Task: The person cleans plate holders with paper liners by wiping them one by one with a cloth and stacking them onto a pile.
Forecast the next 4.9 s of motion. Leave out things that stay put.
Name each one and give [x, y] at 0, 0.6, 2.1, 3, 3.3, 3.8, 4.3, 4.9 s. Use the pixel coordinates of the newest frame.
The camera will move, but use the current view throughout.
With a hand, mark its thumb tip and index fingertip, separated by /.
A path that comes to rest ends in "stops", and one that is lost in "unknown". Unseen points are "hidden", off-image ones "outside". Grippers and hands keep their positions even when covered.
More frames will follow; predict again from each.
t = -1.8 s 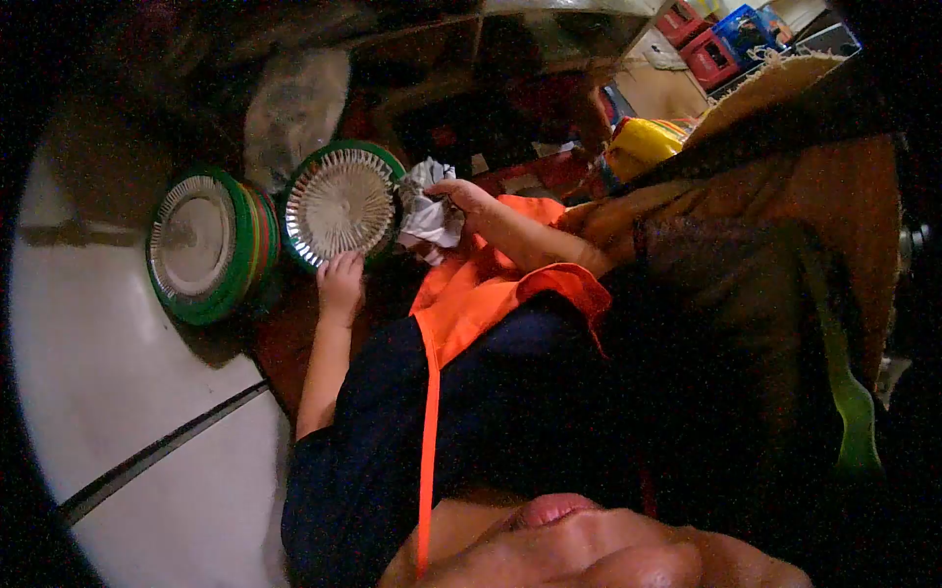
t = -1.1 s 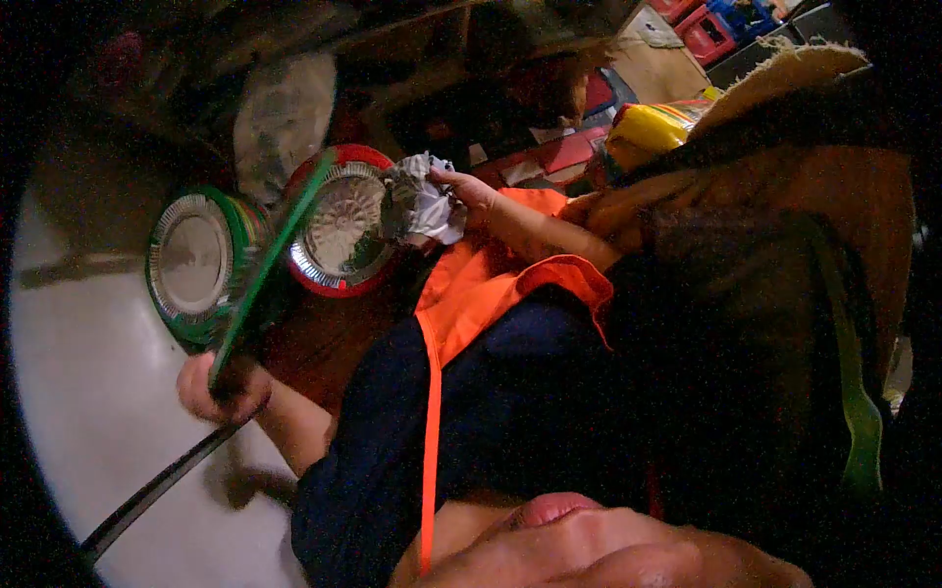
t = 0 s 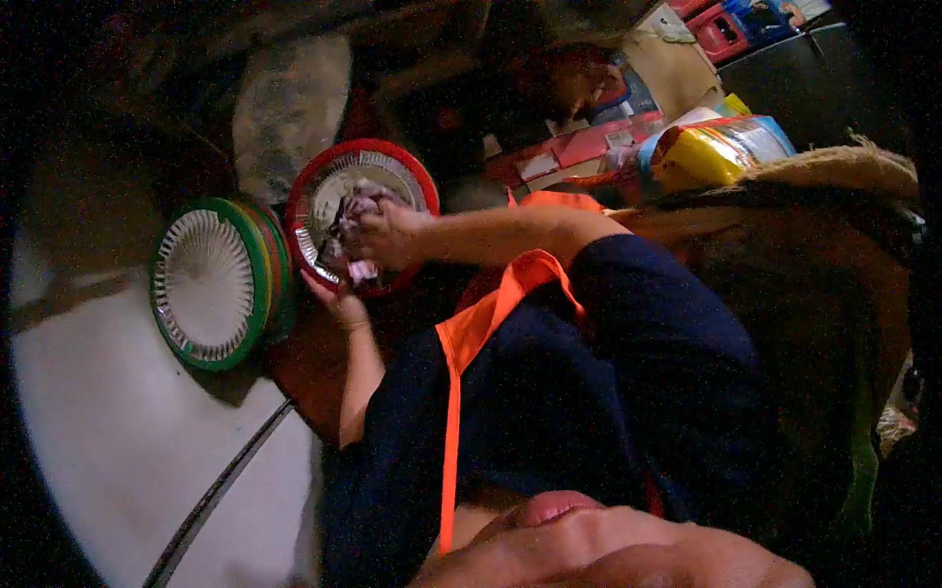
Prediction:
patterned wiping cloth: [358, 231] [326, 224] [404, 327] [390, 234] [414, 236] [440, 175] [393, 261] [435, 252]
red plate holder with liner: [362, 216] [362, 216] [221, 274] [250, 281] stops
left hand: [338, 268]/[306, 264] [338, 272]/[311, 268] [192, 346]/[174, 342] [377, 282]/[349, 279] [391, 295]/[360, 290] [397, 286]/[355, 288] [391, 285]/[358, 283] [391, 276]/[388, 261]
right hand: [384, 263]/[359, 255] [356, 239]/[343, 231] [425, 322]/[399, 319] [382, 271]/[353, 260] [448, 235]/[424, 205] [424, 210]/[401, 190] [407, 280]/[371, 253] [448, 264]/[443, 264]

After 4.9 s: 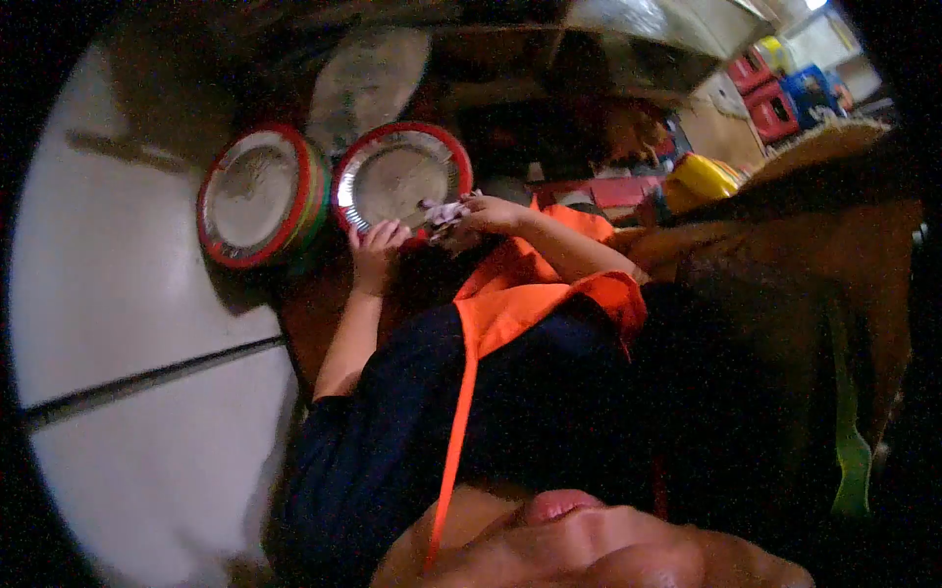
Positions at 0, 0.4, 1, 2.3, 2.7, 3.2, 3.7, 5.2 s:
patterned wiping cloth: [449, 220] [504, 203] [492, 103] [403, 199] [435, 169] [416, 148] [338, 141] [409, 233]
red plate holder with liner: [402, 184] [401, 151] [208, 163] [208, 163] [208, 163] [208, 163] hidden hidden
green plate holder with liner: hidden [399, 189] [399, 189] [325, 178] [254, 215] [151, 221] stops
red plate holder with liner: hidden hidden hidden hidden [251, 203] [251, 203] [251, 203] [281, 152]
left hand: [401, 241]/[400, 224] [347, 211]/[357, 188] [336, 206]/[312, 180] [323, 247]/[327, 232] [264, 245]/[261, 228] [268, 253]/[232, 207] [317, 241]/[286, 218] [229, 252]/[214, 237]
right hand: [460, 232]/[454, 234] [527, 188]/[515, 199] [494, 123]/[477, 113] [413, 220]/[405, 202] [452, 169]/[438, 163] [431, 159]/[423, 157] [342, 168]/[327, 130] [444, 205]/[443, 216]

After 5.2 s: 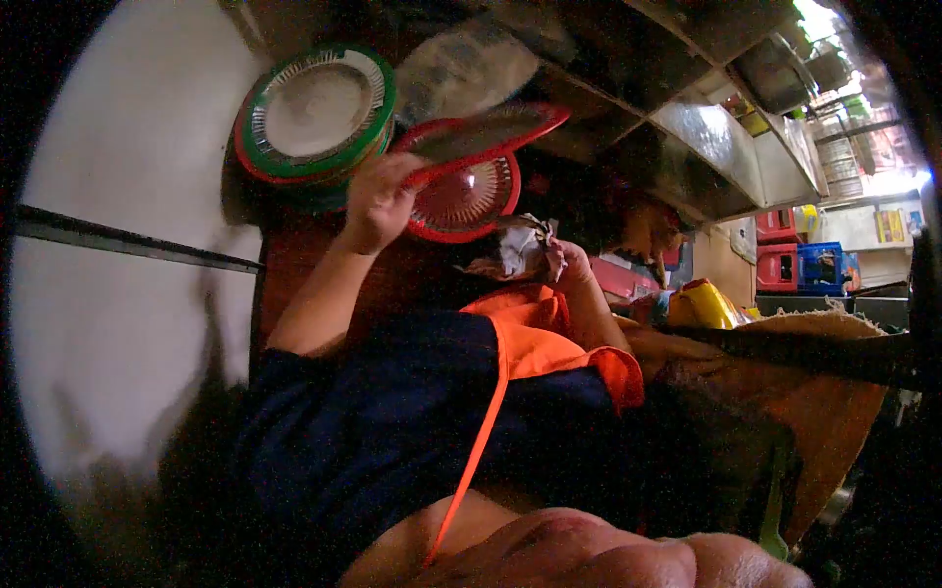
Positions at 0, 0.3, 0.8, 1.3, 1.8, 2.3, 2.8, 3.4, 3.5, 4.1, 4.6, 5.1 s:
patterned wiping cloth: [517, 250] [524, 245] [486, 202] [426, 169] [506, 240] [514, 253] [501, 252] stops
red plate holder with liner: [478, 140] [336, 82] [323, 129] [323, 129] [323, 129] [323, 129] [323, 129] hidden hidden hidden hidden hidden
red plate holder with fluted liner: [459, 191] [459, 191] [459, 191] [459, 191] [459, 191] [481, 171] [331, 102] [340, 117] stops
left hand: [414, 187]/[423, 168] [351, 161]/[344, 128] [414, 228]/[396, 192] [421, 230]/[399, 191] [444, 250]/[440, 220] [478, 199]/[472, 189] [348, 155]/[337, 148] [365, 289]/[362, 286] [358, 294]/[357, 291] [335, 303]/[337, 297] [340, 302]/[333, 299] [336, 309]/[330, 307]
right hand: [553, 241]/[549, 248] [554, 237]/[537, 235] [469, 231]/[469, 216] [409, 210]/[400, 182] [491, 258]/[483, 237] [493, 272]/[486, 259] [482, 270]/[478, 260] [480, 266]/[478, 259] [478, 270]/[476, 262] [477, 274]/[476, 259] [483, 267]/[476, 252] [480, 267]/[476, 256]

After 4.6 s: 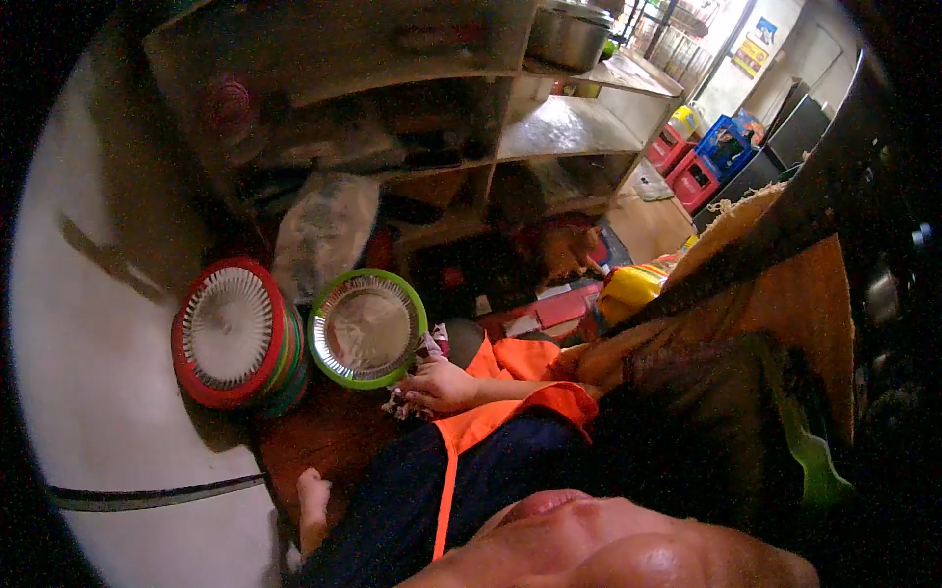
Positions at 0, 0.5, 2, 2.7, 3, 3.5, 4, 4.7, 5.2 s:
patterned wiping cloth: [418, 370] [419, 369] [418, 371] [415, 373] [409, 379] [411, 379] [414, 374] [342, 327] [389, 322]
left hand: [325, 483]/[317, 484] [325, 492]/[319, 491] [340, 493]/[329, 510] [349, 401]/[335, 397] [360, 400]/[351, 375] [363, 392]/[358, 368] [376, 394]/[371, 374] [363, 385]/[335, 359] [364, 393]/[332, 372]
right hand: [411, 397]/[399, 387] [411, 396]/[403, 388] [410, 398]/[402, 390] [407, 396]/[408, 396] [405, 395]/[399, 390] [406, 396]/[399, 385] [409, 395]/[400, 385] [360, 341]/[356, 334] [388, 342]/[372, 326]

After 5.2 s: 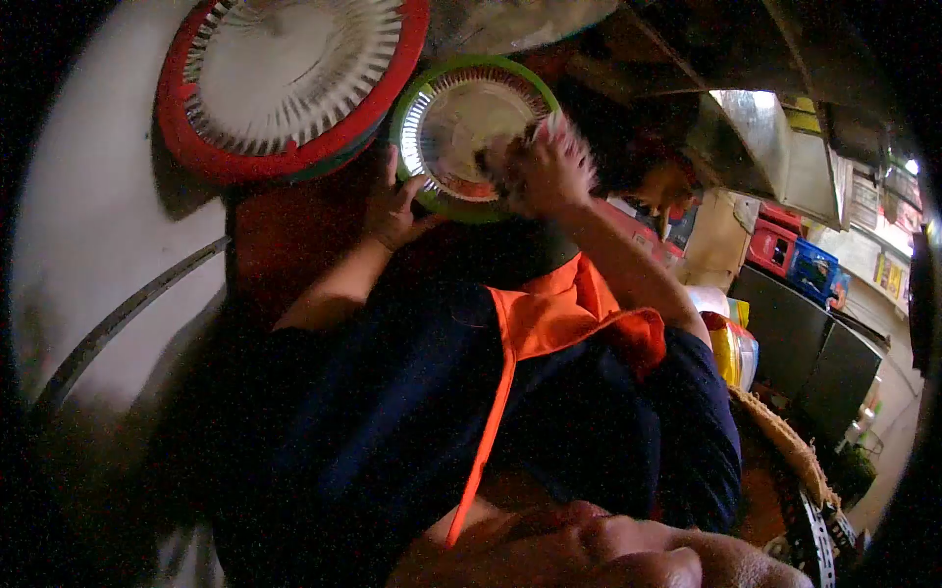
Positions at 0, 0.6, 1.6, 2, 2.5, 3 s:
patterned wiping cloth: [533, 165] [529, 175] [586, 241] [575, 233] [498, 170] [529, 190]
lime green plate holder with liner: [477, 138] [477, 138] [581, 227] [280, 31] [305, 60] [305, 60]
left hand: [443, 211]/[425, 168] [447, 211]/[434, 168] [513, 273]/[479, 235] [315, 152]/[311, 130] [428, 212]/[426, 170] [429, 208]/[428, 171]
right hand: [516, 183]/[509, 151] [515, 184]/[522, 153] [628, 217]/[605, 202] [624, 222]/[603, 205] [452, 225]/[440, 194] [484, 224]/[478, 203]

